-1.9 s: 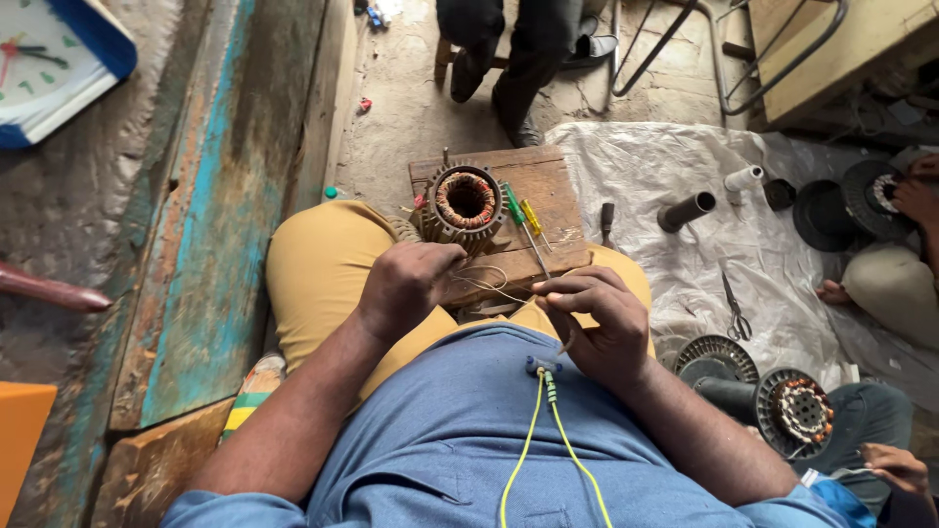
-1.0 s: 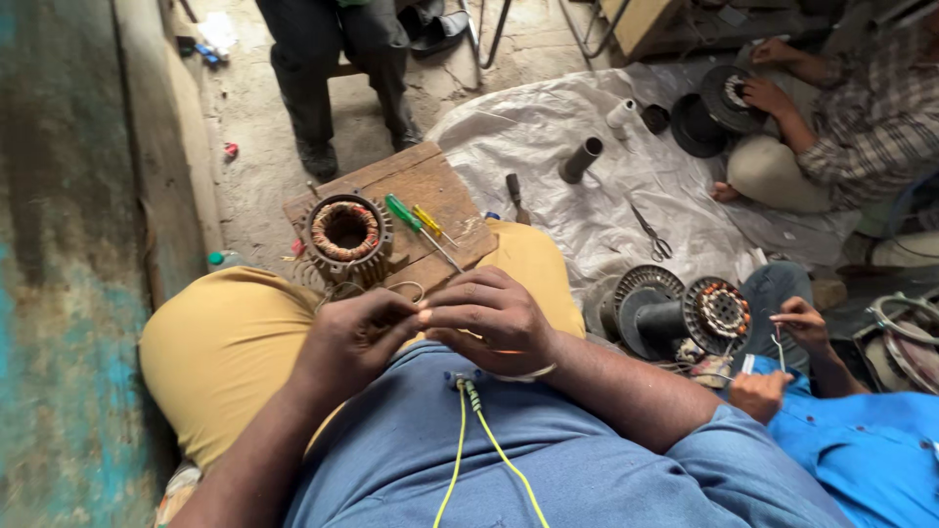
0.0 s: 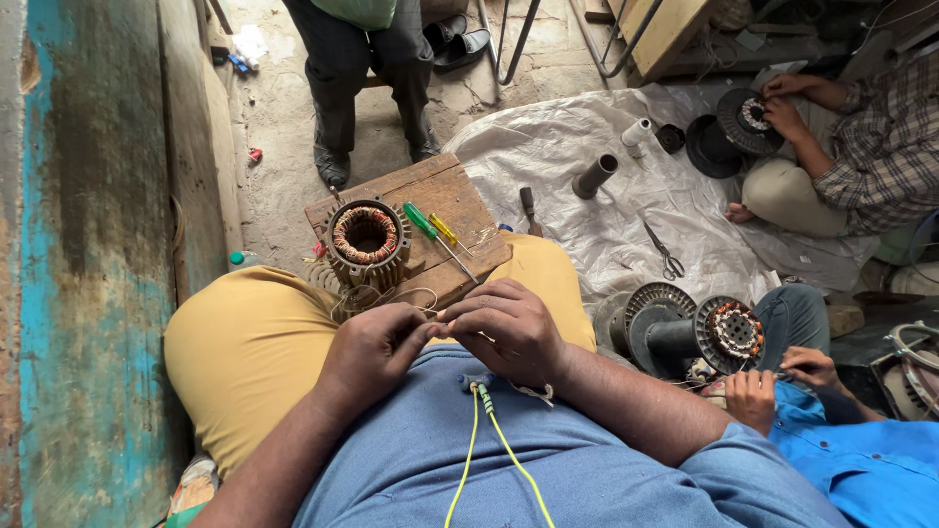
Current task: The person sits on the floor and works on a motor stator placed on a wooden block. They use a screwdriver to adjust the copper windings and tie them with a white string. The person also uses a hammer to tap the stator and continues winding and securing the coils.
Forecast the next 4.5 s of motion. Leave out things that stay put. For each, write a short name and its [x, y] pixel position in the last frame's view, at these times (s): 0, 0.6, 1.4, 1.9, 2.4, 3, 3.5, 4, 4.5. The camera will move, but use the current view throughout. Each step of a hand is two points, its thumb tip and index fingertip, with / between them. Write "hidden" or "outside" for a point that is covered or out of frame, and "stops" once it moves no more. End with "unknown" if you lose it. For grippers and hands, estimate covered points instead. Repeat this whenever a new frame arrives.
white string: [425, 307] [431, 305] [428, 310] [430, 319] [423, 319] [415, 315] [408, 316] stops
left hand: [432, 332]/[425, 328] [426, 328]/[420, 325] [420, 317]/[415, 316] [409, 313]/[404, 311] [407, 315]/[404, 311] [405, 312]/[402, 311] [389, 294]/[386, 295] [398, 307]/[393, 300] [407, 308]/[397, 306]
right hand: [449, 336]/[455, 330] [452, 334]/[462, 327] [455, 341]/[462, 336] [466, 344]/[473, 338] [456, 339]/[461, 332] [445, 330]/[448, 320] [447, 328]/[449, 323] [432, 330]/[420, 305] [412, 321]/[399, 309]

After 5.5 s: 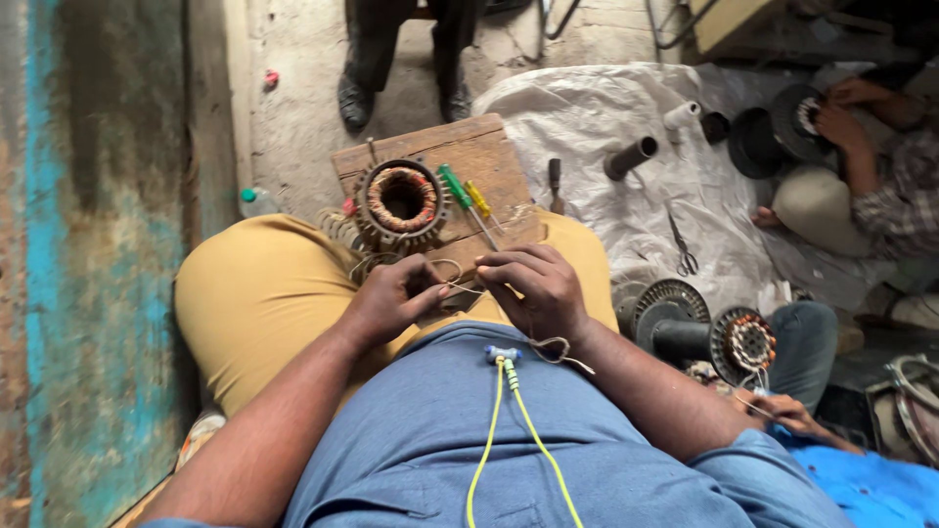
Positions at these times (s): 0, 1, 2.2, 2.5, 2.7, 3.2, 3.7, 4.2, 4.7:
motor stator with copper windings: [401, 207] [401, 207] [408, 212] [410, 213] [409, 215] [412, 218] [424, 238] stops
white string: [461, 283] [450, 292] [485, 297] [485, 299] [485, 298] [487, 300] [514, 299] [460, 264] [448, 264]
left hand: [443, 292]/[434, 289] [387, 186]/[389, 188] [390, 184]/[363, 175] [385, 164]/[381, 174] [392, 172]/[391, 176] [397, 174]/[403, 181] [425, 233]/[393, 185] [429, 247]/[394, 189] [434, 249]/[397, 194]
right hand: [483, 280]/[486, 273] [496, 279]/[500, 270] [550, 255]/[554, 255] [550, 254]/[554, 254] [552, 252]/[558, 252] [553, 253]/[559, 253] [557, 247]/[561, 245] [471, 272]/[470, 266] [458, 267]/[455, 260]

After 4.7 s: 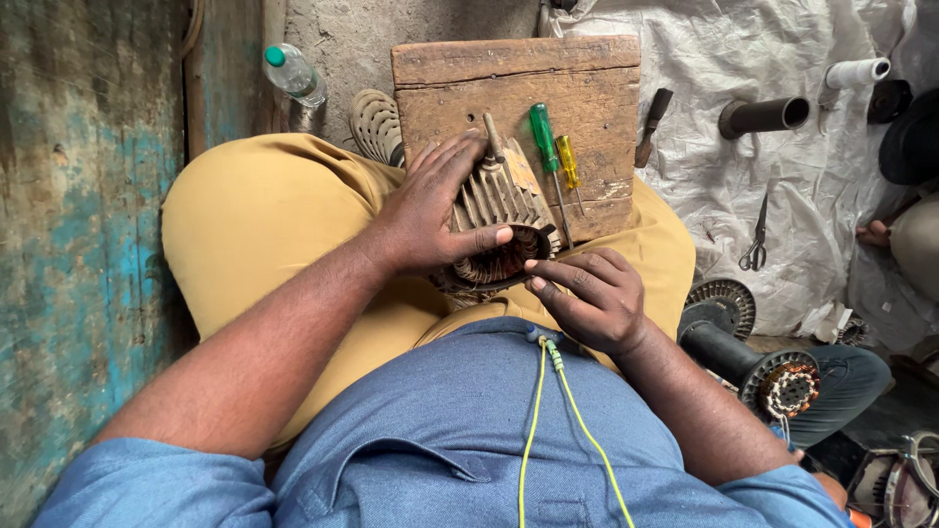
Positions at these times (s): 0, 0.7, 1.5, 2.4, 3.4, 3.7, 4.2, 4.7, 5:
motor stator with copper windings: [494, 217] [497, 218] [496, 221] [488, 197] [483, 182] [486, 192] stops
white string: [525, 280] [521, 278] [515, 280] [521, 293] [514, 290] stops
left hand: [506, 238]/[477, 138] [508, 242]/[481, 139] [508, 242]/[480, 140] [497, 172]/[480, 111] [489, 144]/[473, 118] [496, 157]/[478, 113] stops
right hand: [536, 286]/[537, 281] [534, 285]/[533, 280] [534, 291]/[527, 284] [490, 218]/[498, 207] [488, 211]/[493, 193] [495, 219]/[497, 198] [488, 221]/[494, 203] [494, 219]/[498, 208] [491, 224]/[492, 212]

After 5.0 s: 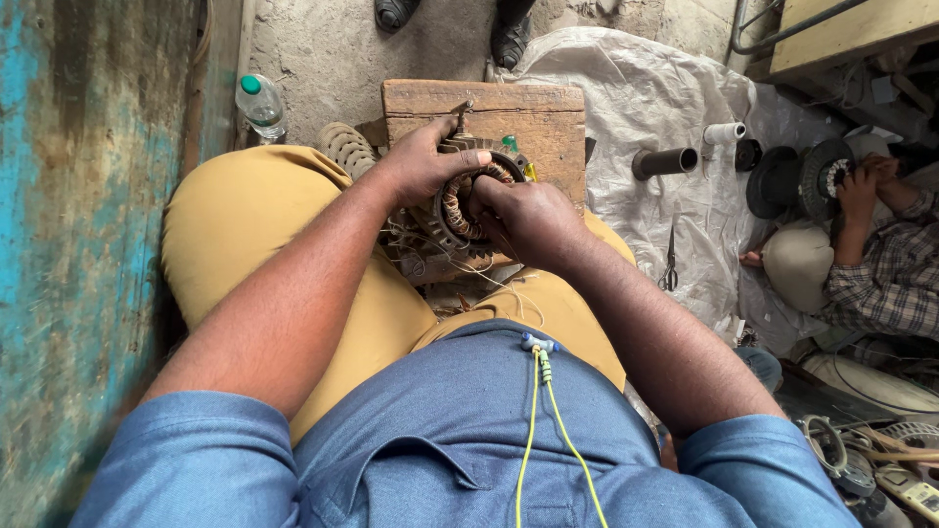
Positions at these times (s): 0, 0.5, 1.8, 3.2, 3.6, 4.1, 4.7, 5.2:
motor stator with copper windings: [475, 197] [476, 194] [464, 172] [469, 183] stops
white string: [500, 285] [500, 284] [460, 254] stops
yellow-handled screwdriver: [531, 173] [531, 173] [531, 173] [531, 173] [531, 173] [530, 178] [535, 178] [565, 194]
left hand: [488, 160]/[464, 126] [487, 153]/[465, 128] [467, 194]/[471, 192] [474, 184]/[477, 164] [488, 179]/[488, 159] [493, 174]/[488, 152] stops
right hand: [483, 220]/[485, 208] [483, 216]/[483, 202] [471, 190]/[457, 153] [514, 216]/[518, 199] [528, 202]/[527, 187] [531, 196]/[541, 170] [538, 194]/[544, 161] [577, 196]/[583, 181]

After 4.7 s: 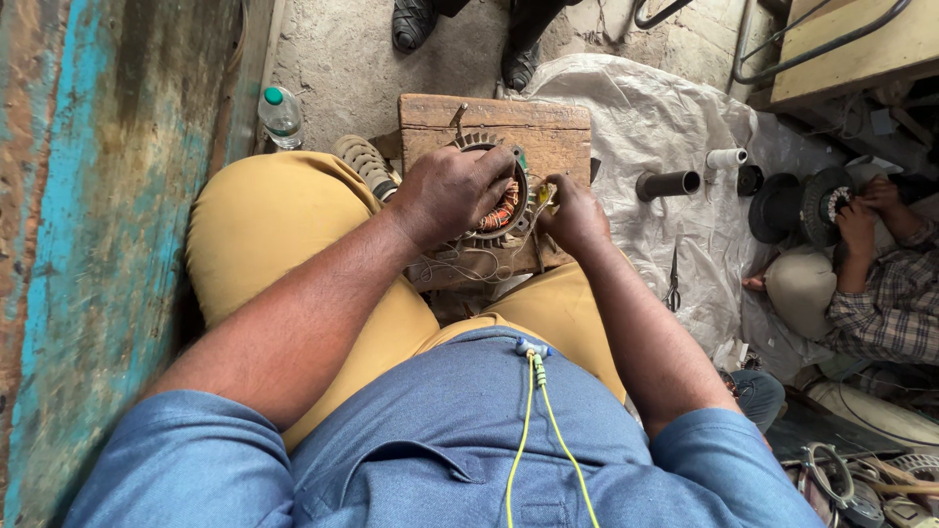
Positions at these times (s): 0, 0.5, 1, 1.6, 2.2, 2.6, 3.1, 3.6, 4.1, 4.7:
yellow-handled screwdriver: [544, 195] [575, 210] [538, 220] [535, 218] [537, 221] [537, 229] [533, 227] stops
right hand: [547, 210]/[554, 179] [586, 212]/[593, 198] [544, 224]/[548, 208] [544, 218]/[551, 203] [548, 214]/[556, 201] [548, 233]/[558, 219] [542, 225]/[550, 215] [544, 219]/[552, 209] stops

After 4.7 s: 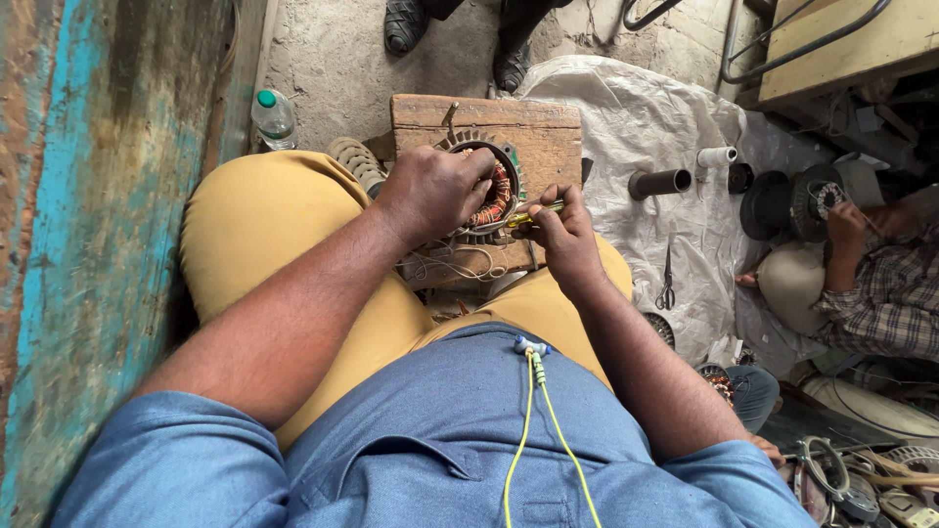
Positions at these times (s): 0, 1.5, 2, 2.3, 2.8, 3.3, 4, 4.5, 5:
yellow-handled screwdriver: [522, 219] [511, 248] [507, 248] [524, 250] [583, 216] [523, 199] stops
right hand: [537, 209]/[545, 200] [518, 250]/[525, 233] [512, 250]/[519, 235] [530, 247]/[544, 229] [575, 199]/[595, 180] [546, 195]/[558, 163] [499, 245]/[492, 234] [495, 232]/[486, 223] [496, 236]/[487, 225]

